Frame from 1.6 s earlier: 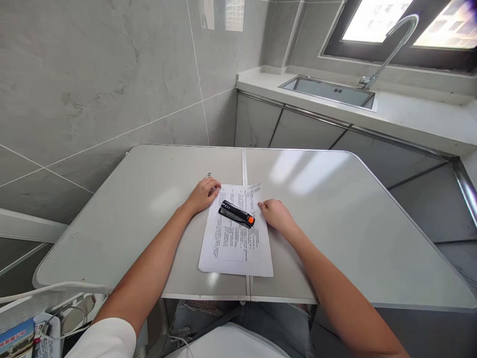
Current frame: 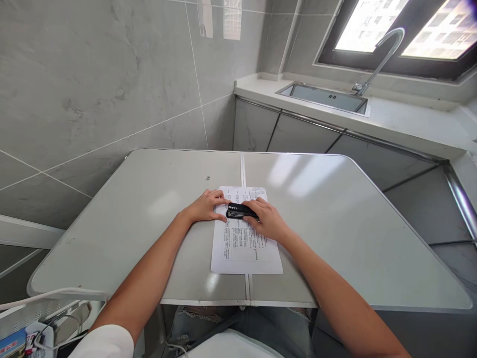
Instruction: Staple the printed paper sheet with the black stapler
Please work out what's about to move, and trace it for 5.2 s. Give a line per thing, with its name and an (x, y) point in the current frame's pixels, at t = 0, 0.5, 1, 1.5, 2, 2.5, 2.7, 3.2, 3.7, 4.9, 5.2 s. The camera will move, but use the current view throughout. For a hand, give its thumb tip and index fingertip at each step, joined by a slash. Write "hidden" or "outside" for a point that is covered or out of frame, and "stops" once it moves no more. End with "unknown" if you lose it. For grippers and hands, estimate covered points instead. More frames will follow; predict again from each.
black stapler with orange button: (242, 212) (242, 210) (243, 209) (243, 209) (242, 208) (248, 203) (251, 199) (245, 204) (253, 197) (239, 220) (239, 220)
left hand: (228, 222)/(232, 206) (227, 219)/(229, 211) (227, 217)/(226, 212) (226, 218)/(225, 213) (227, 218)/(226, 213) (225, 206)/(226, 192) (227, 198)/(228, 197) (230, 200)/(226, 202) (228, 200)/(224, 200) (230, 199)/(231, 202) (231, 201)/(232, 205)
right hand: (246, 216)/(241, 209) (246, 211)/(242, 200) (264, 207)/(264, 216) (265, 207)/(261, 213) (242, 213)/(241, 204) (248, 207)/(247, 201) (256, 205)/(251, 198) (249, 214)/(240, 213) (261, 203)/(254, 198) (240, 219)/(231, 204) (238, 218)/(227, 203)

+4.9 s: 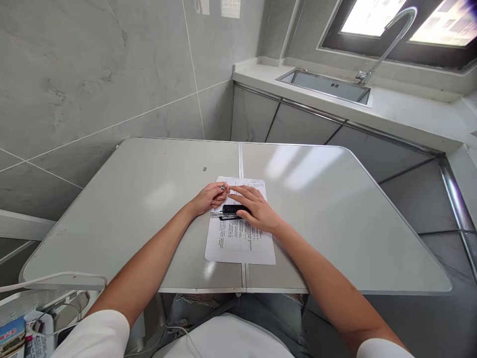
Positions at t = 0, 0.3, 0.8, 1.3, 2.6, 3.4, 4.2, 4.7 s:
black stapler with orange button: (236, 212) (236, 212) (238, 211) (238, 211) (238, 211) (238, 211) (238, 211) (243, 202)
small silver staple strip: (224, 188) (226, 187) (232, 185) hidden hidden hidden (275, 176) (275, 176)
short gray staple piece: (204, 169) (204, 169) (204, 169) (206, 169) (206, 178) hidden hidden hidden
left hand: (227, 191)/(228, 194) (228, 193)/(229, 197) (226, 187)/(227, 193) (209, 178)/(209, 168) (208, 175)/(209, 175) (200, 169)/(196, 164) (206, 173)/(205, 170) (212, 180)/(209, 170)
right hand: (237, 210)/(228, 196) (235, 209)/(224, 194) (243, 199)/(231, 188) (278, 183)/(273, 182) (278, 179)/(269, 176) (266, 186)/(257, 187) (232, 220)/(232, 205) (242, 205)/(239, 198)

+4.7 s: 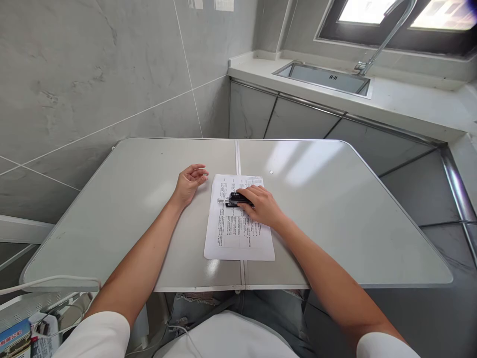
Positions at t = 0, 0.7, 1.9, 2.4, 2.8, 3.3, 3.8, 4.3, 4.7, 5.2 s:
black stapler with orange button: (241, 200) (244, 196) (238, 210) (273, 179) (280, 182) (276, 185) (270, 184) (268, 185) (266, 185) (271, 182)
left hand: (209, 179)/(205, 168) (231, 198)/(229, 186) (234, 210)/(235, 201) (232, 194)/(233, 181) (230, 193)/(231, 182) (231, 196)/(232, 184) (232, 199)/(235, 189) stops
right hand: (239, 203)/(236, 196) (243, 199)/(241, 192) (236, 213)/(231, 205) (271, 180)/(271, 174) (277, 184)/(275, 177) (270, 189)/(266, 180) (267, 185)/(259, 180) (265, 186)/(257, 182) (263, 187)/(256, 185) (271, 187)/(266, 181)

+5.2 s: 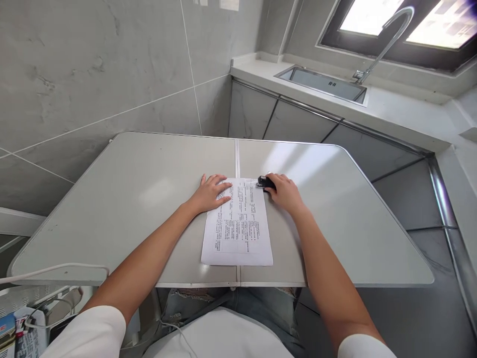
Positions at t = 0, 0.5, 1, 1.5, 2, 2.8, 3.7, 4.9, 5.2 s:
black stapler with orange button: (268, 183) (275, 177) (228, 205) (264, 206) (268, 207) stops
printed paper sheet: (238, 221) (238, 221) (234, 223) (270, 223) stops
left hand: (230, 198)/(232, 188) (227, 192)/(230, 181) (206, 169)/(209, 173) (206, 170)/(208, 174) (187, 161)/(188, 167) (183, 163)/(182, 167) stops
right hand: (268, 187)/(264, 181) (271, 181)/(274, 179) (230, 212)/(231, 208) (266, 214)/(270, 210) (305, 169)/(308, 182) (289, 178)/(293, 186) stops

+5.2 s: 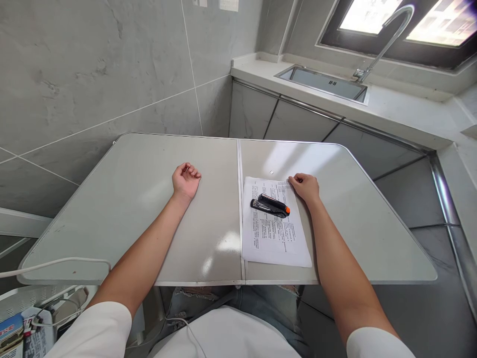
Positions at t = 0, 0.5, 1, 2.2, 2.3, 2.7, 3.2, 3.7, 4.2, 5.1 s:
black stapler with orange button: (271, 206) (271, 206) (270, 204) (199, 208) stops
printed paper sheet: (274, 221) (274, 221) (275, 220) (207, 226) stops
small silver staple strip: (272, 172) (272, 172) (272, 172) (272, 172) (272, 172) (272, 172) (272, 174) (228, 162) (203, 171) (201, 172)
left hand: (187, 163)/(186, 167) (187, 164)/(186, 167) (186, 163)/(185, 168) (162, 157)/(162, 172) (162, 158)/(162, 172) (162, 160)/(162, 173) (159, 159)/(161, 175) (159, 161)/(161, 174) (159, 158)/(162, 176) (158, 157)/(163, 175)
right hand: (290, 178)/(294, 185) (293, 178)/(303, 186) (266, 206)/(265, 201) (191, 215)/(197, 213) (190, 215)/(194, 208) (270, 175)/(269, 172) (270, 174)/(268, 174) (230, 163)/(231, 162) (204, 174)/(202, 172) (306, 205)/(305, 204)

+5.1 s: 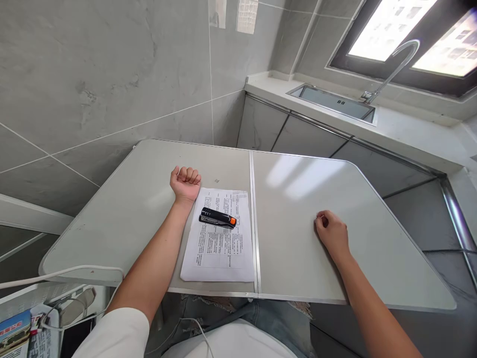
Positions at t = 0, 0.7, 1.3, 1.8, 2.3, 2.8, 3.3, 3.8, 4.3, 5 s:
left hand: (179, 164)/(181, 181) (199, 164)/(205, 173) (216, 175)/(214, 180) (224, 181)/(223, 186) (228, 192)/(232, 190) (230, 192)/(232, 190) (232, 194)/(232, 189) (231, 192)/(232, 189) (231, 190)/(230, 187) (234, 189)/(232, 186)
right hand: (318, 219)/(316, 218) (316, 222)/(314, 223) (315, 222)/(313, 223) (316, 222)/(313, 222) (316, 221)/(313, 222) (316, 221)/(313, 221) (316, 221)/(313, 221) (315, 220)/(312, 219) (316, 219)/(311, 219) (244, 216)/(249, 225)

